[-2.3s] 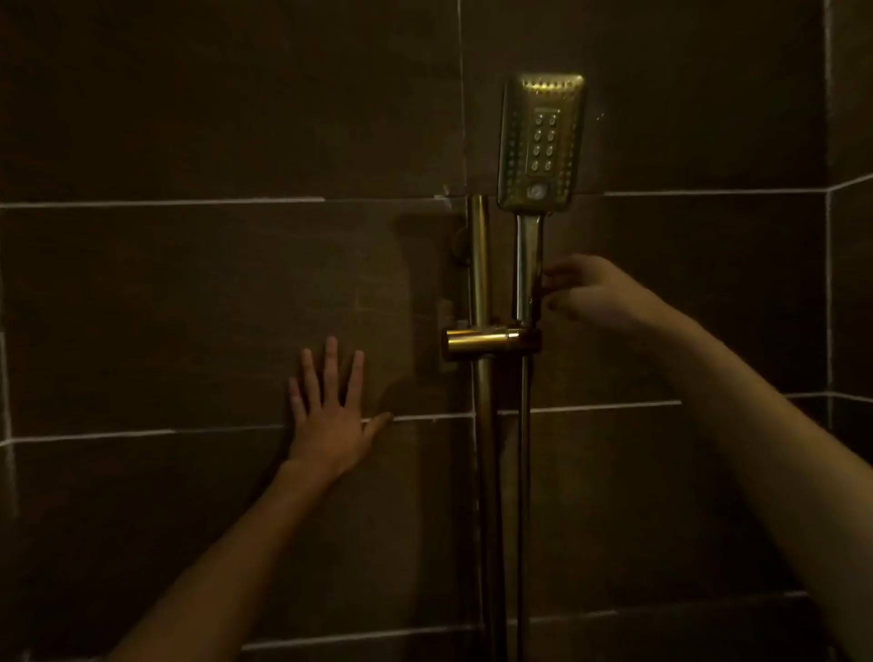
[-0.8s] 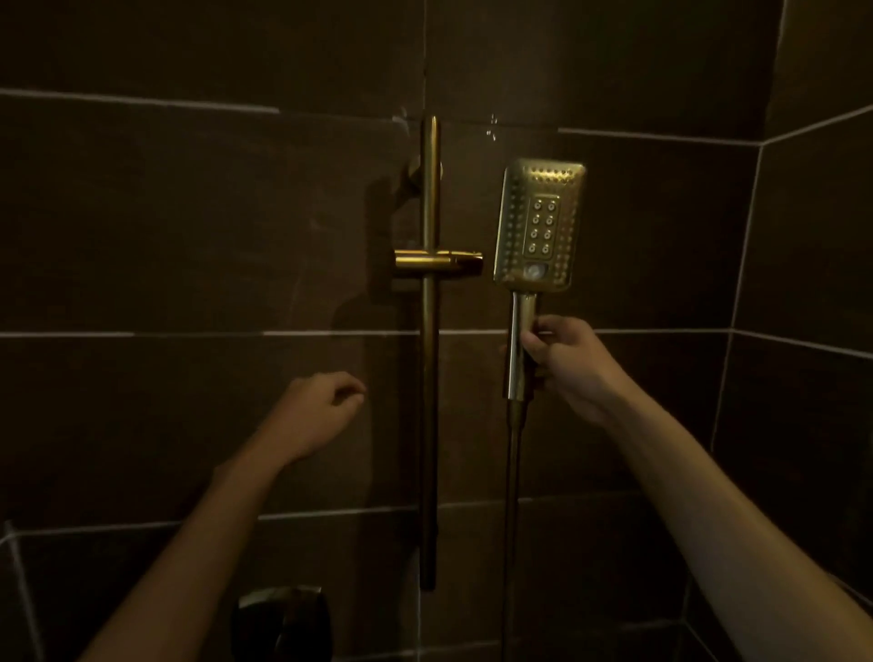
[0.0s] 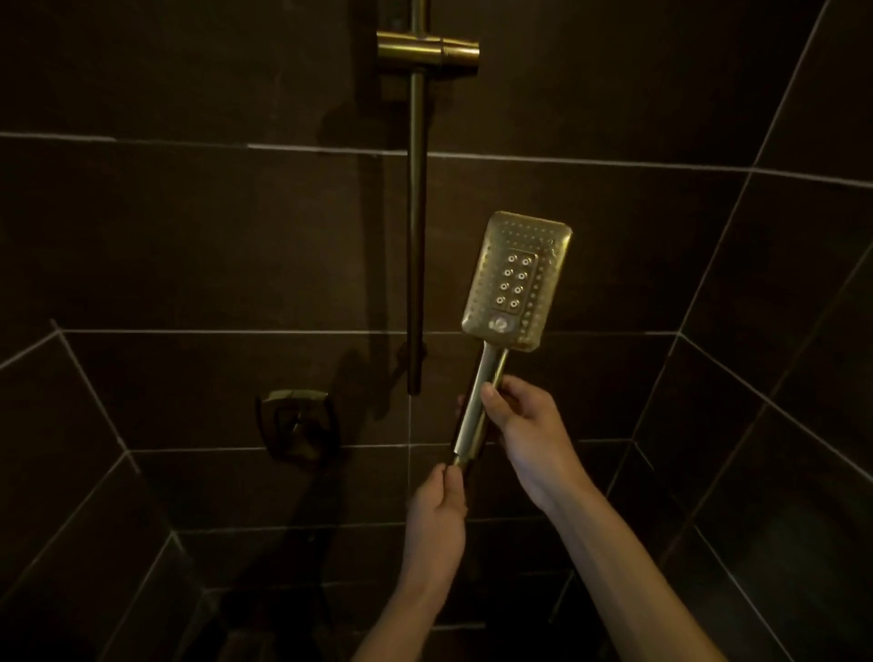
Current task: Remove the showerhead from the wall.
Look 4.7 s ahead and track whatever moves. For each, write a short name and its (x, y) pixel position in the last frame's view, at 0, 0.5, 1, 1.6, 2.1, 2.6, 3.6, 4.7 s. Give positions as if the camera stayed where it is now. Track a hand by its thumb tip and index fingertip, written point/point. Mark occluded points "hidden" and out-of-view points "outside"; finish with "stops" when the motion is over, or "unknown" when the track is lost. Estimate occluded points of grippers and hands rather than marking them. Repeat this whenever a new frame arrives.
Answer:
gold handheld showerhead: (507, 314) (537, 327) (534, 330) (572, 346) (571, 358) (550, 342) (572, 344) (604, 358)
metal shower hose: (457, 464) (472, 479) (490, 484) (490, 486) (488, 489) (502, 493) (507, 488) (505, 483)
left hand: (454, 469)/(470, 468) (468, 482)/(482, 478) (485, 488)/(506, 490) (481, 491)/(504, 498) (481, 492)/(500, 489) (496, 498)/(513, 503) (499, 495)/(511, 492) (498, 491)/(496, 473)
right hand: (485, 387)/(467, 389) (471, 405)/(471, 393) (491, 407)/(496, 389) (520, 424)/(509, 391) (523, 414)/(511, 403) (512, 412)/(518, 393) (540, 412)/(533, 386) (532, 394)/(530, 378)

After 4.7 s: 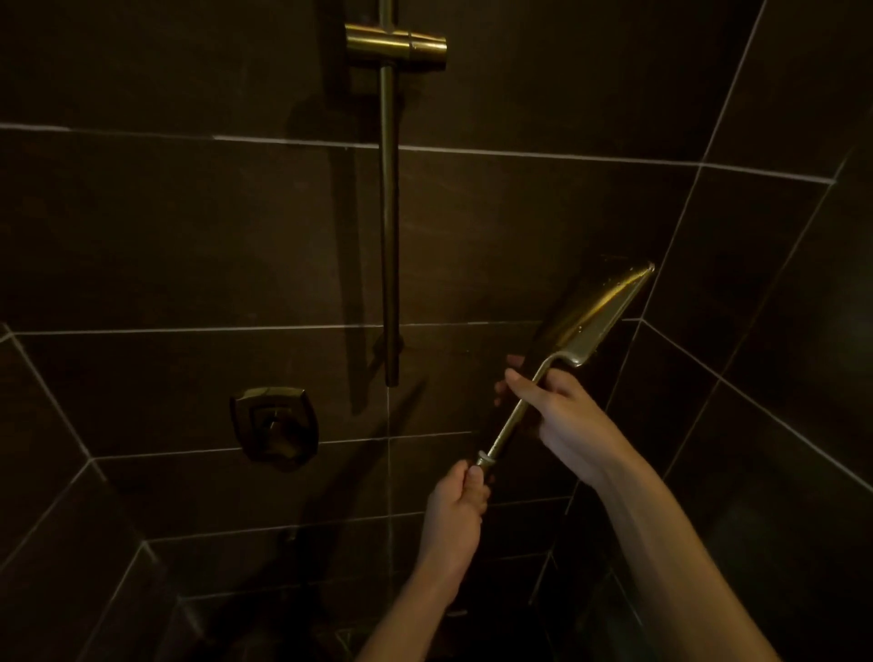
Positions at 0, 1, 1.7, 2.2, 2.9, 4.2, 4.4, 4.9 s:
gold handheld showerhead: (572, 338) (553, 327) (574, 326) (577, 343) (557, 307) (602, 228) (596, 207) (603, 142)
metal shower hose: (483, 465) (489, 469) (485, 465) (475, 460) (499, 452) (475, 421) (472, 364) (459, 248)
left hand: (476, 470)/(475, 455) (482, 478)/(484, 468) (476, 474)/(485, 469) (472, 469)/(476, 464) (489, 452)/(508, 452) (491, 329)/(500, 319) (494, 247)/(503, 237) (504, 15)/outside
right hand: (506, 375)/(504, 361) (512, 386)/(509, 366) (514, 395)/(507, 358) (511, 377)/(507, 353) (509, 350)/(520, 343) (576, 281)/(565, 265) (583, 258)/(572, 246) (579, 196)/(567, 186)

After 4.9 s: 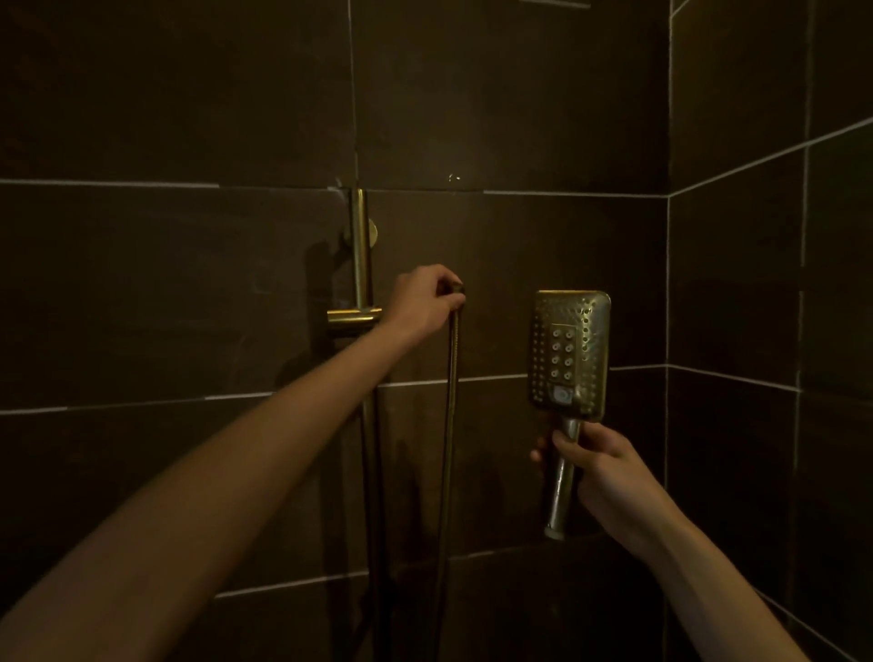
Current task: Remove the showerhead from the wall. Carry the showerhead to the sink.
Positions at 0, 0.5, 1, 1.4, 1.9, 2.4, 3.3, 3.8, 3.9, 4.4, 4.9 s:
gold handheld showerhead: (566, 386) (548, 371) (563, 366) (582, 372) (602, 490) outside outside hidden hidden hidden hidden
metal shower hose: (447, 478) (410, 470) (407, 487) (405, 510) (403, 608) (403, 608) hidden hidden hidden hidden hidden
left hand: (459, 294)/(459, 279) (419, 279)/(415, 268) (415, 295)/(403, 303) (412, 338)/(403, 295) (401, 520)/(411, 526) outside unknown
right hand: (556, 439)/(542, 426) (542, 424)/(530, 410) (547, 416)/(533, 398) (566, 425)/(547, 410) (598, 551)/(574, 530) outside unknown

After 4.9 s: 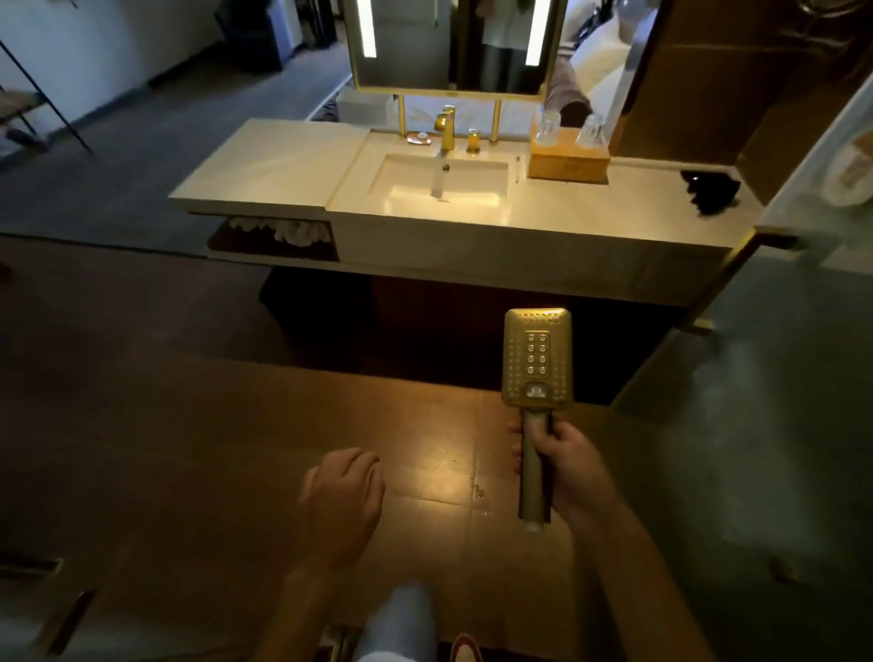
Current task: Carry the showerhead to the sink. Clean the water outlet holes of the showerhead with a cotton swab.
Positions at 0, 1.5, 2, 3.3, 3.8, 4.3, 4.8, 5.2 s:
gold handheld showerhead: (537, 386) (431, 122) (420, 120) (418, 157) (429, 166) (437, 157) stops
white toothbrush: (517, 169) (517, 169) (517, 169) (507, 164) (464, 158) (465, 158) (464, 163) (469, 156)
left hand: (375, 472)/(375, 466) (408, 153)/(416, 158) (414, 139)/(420, 147) (412, 176)/(416, 174) (417, 178)/(420, 181) (422, 170)/(425, 172) stops
right hand: (531, 427)/(519, 417) (425, 137)/(424, 133) (411, 130)/(414, 129) (501, 161)/(505, 164) (460, 152)/(463, 155) (462, 150)/(461, 156) (463, 153)/(467, 166) (466, 146)/(470, 158)

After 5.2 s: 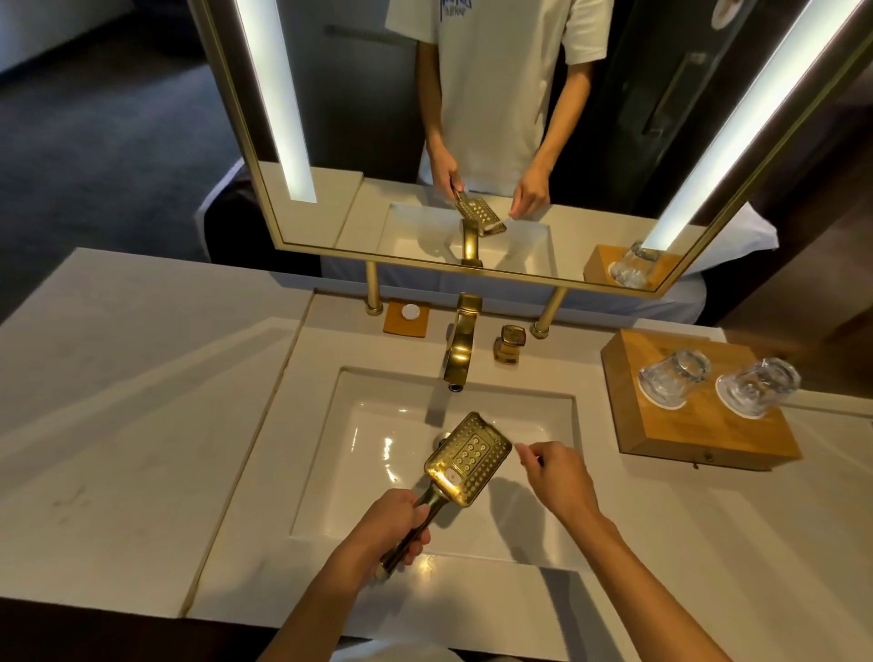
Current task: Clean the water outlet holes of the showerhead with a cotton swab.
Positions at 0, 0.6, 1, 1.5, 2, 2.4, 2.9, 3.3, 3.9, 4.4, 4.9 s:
gold handheld showerhead: (457, 472) (457, 471) (456, 466) (457, 456) (455, 460) (456, 458) (461, 459) (455, 455) (454, 450) (454, 450) (451, 443)
white toothbrush: (518, 449) (478, 474) (484, 456) (471, 476) (489, 451) (491, 447) (479, 459) (477, 470) (489, 461) (492, 468) (483, 465)
left hand: (419, 510)/(427, 523) (421, 506)/(429, 518) (420, 500)/(428, 512) (422, 494)/(428, 507) (420, 494)/(428, 507) (420, 492)/(431, 504) (424, 492)/(434, 504) (419, 490)/(429, 502) (421, 488)/(430, 499) (421, 485)/(429, 498) (420, 479)/(430, 493)
right hand: (516, 443)/(527, 479) (481, 475)/(494, 507) (485, 455)/(495, 486) (473, 474)/(484, 498) (492, 450)/(509, 484) (493, 446)/(508, 482) (485, 456)/(503, 489) (479, 471)/(502, 507) (494, 460)/(522, 496) (496, 467)/(522, 502) (485, 467)/(507, 502)

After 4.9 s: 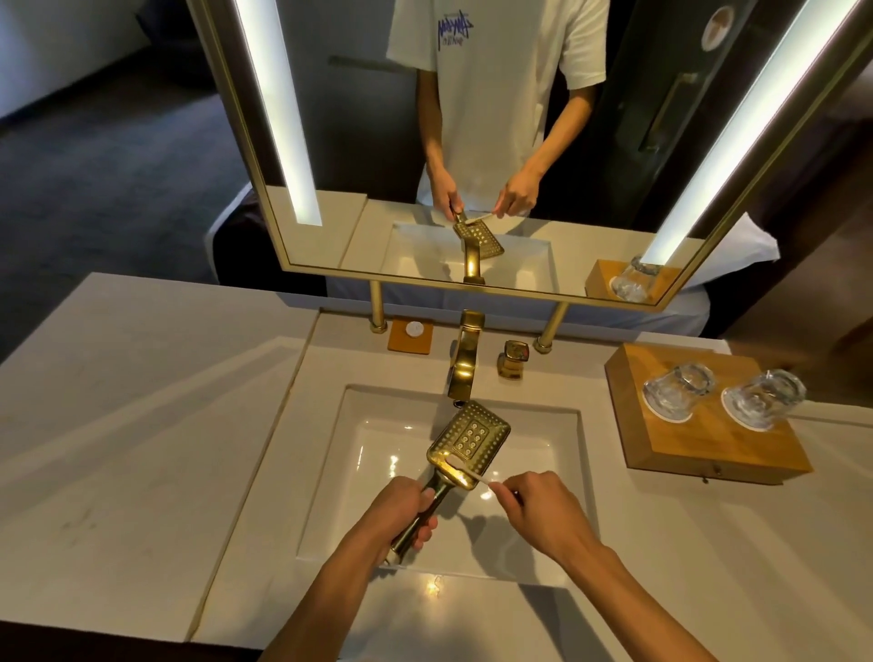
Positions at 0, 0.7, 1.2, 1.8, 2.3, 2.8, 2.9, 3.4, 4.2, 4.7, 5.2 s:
white toothbrush: (488, 482) (496, 478) (503, 475) (499, 480) (497, 478) (496, 484) (495, 481) (502, 469) (515, 445) (498, 464) (516, 455)
right hand: (490, 483)/(513, 519) (500, 481)/(519, 517) (506, 473)/(524, 506) (500, 478)/(521, 513) (500, 477)/(521, 511) (501, 482)/(523, 513) (498, 478)/(518, 510) (504, 464)/(520, 496) (517, 443)/(538, 478) (501, 462)/(518, 493) (520, 455)/(533, 488)

